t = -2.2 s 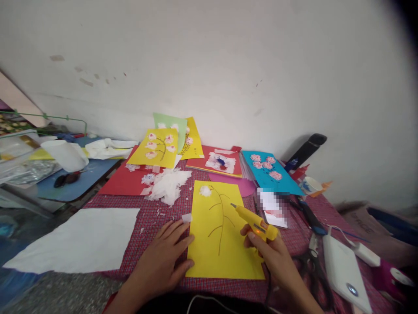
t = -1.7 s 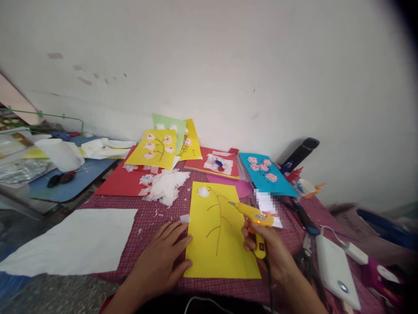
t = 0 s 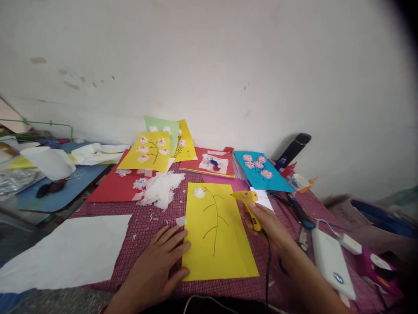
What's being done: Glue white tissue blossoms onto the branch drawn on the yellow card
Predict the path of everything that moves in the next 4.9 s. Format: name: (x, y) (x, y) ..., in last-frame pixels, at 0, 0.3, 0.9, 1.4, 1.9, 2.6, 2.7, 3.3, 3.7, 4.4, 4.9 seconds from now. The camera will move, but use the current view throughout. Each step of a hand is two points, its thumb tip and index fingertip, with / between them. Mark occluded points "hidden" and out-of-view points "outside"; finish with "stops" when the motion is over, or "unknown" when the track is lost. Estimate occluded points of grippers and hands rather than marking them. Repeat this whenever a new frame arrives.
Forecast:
yellow hot glue gun: (248, 201) (248, 200) (243, 202) (243, 200) (242, 201) (242, 202) (242, 202) (235, 207) (240, 201) stops
right hand: (249, 204)/(244, 209) (249, 203)/(244, 209) (244, 204)/(240, 211) (243, 203)/(241, 211) (242, 203)/(242, 214) (242, 203)/(241, 215) (243, 204)/(241, 216) (238, 211)/(230, 219) (241, 205)/(235, 212) (242, 202)/(240, 211) (243, 203)/(240, 212)

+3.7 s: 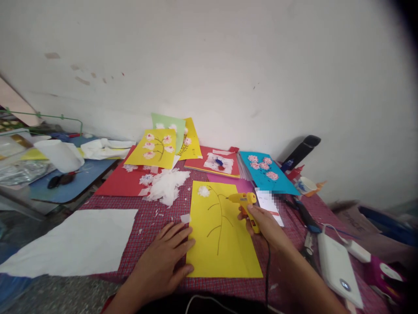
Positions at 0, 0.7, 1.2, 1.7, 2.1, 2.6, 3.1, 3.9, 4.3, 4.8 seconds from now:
right hand: (247, 205)/(241, 212) (248, 202)/(246, 211) (249, 203)/(245, 212) (248, 203)/(246, 213) (249, 203)/(246, 214) (249, 205)/(250, 219) (248, 207)/(248, 219) (246, 207)/(246, 219) (245, 205)/(247, 217) (248, 204)/(252, 217)

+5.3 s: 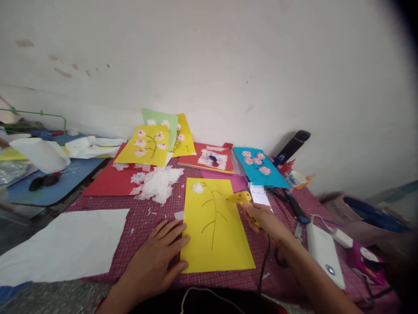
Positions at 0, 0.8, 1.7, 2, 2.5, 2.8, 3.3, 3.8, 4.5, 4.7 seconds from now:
right hand: (244, 203)/(250, 217) (237, 202)/(242, 215) (246, 200)/(244, 211) (244, 199)/(242, 210) (244, 201)/(247, 214) (244, 201)/(246, 214) (244, 200)/(243, 212) (244, 200)/(245, 214) (244, 204)/(252, 220) (244, 204)/(252, 221)

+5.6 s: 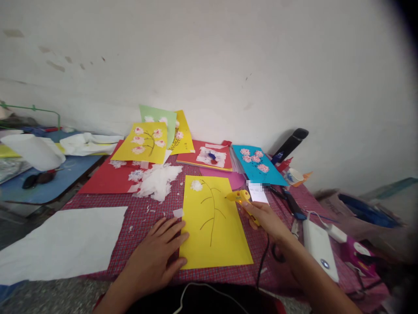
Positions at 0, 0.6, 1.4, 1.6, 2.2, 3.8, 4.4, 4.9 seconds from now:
yellow hot glue gun: (242, 199) (239, 200) (237, 198) (241, 199) (250, 196) hidden (251, 197) (247, 199)
right hand: (243, 201)/(246, 215) (241, 202)/(246, 219) (239, 200)/(244, 217) (242, 201)/(248, 217) (254, 198)/(247, 207) unknown

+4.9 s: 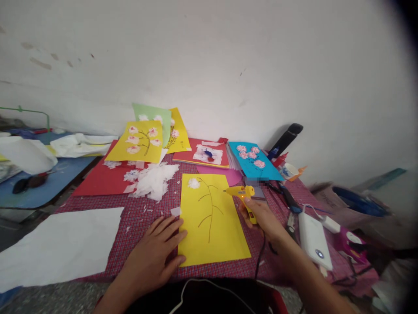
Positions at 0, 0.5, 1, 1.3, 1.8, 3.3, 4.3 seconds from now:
yellow hot glue gun: (244, 194) (242, 196) (244, 195) (243, 196) (242, 198) (214, 211) (216, 204)
left hand: (180, 256)/(188, 236) (179, 254)/(186, 236) (178, 255)/(187, 237) (178, 256)/(186, 237) (180, 248)/(188, 237) (220, 219)/(219, 218) (233, 211)/(220, 205)
right hand: (246, 198)/(243, 211) (242, 201)/(242, 215) (243, 199)/(244, 216) (242, 200)/(243, 216) (239, 204)/(242, 214) unknown

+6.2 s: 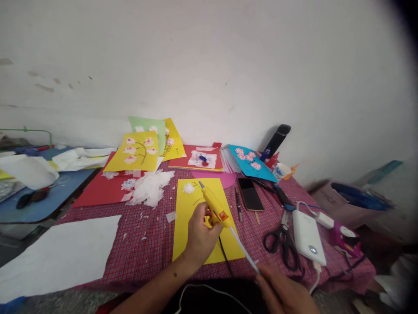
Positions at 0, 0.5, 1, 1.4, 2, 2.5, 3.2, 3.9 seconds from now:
yellow hot glue gun: (216, 208) (221, 211) (222, 212) (222, 211) (222, 209) (222, 208) (235, 210) (238, 197)
long translucent glue stick: hidden hidden hidden (268, 267) (264, 267) (268, 256) (310, 233) (294, 193)
left hand: (220, 219)/(215, 209) (222, 222)/(219, 214) (222, 225)/(220, 215) (223, 225)/(220, 214) (229, 220)/(220, 214) (234, 219)/(223, 215) (233, 224)/(233, 218) (179, 237)/(184, 236)

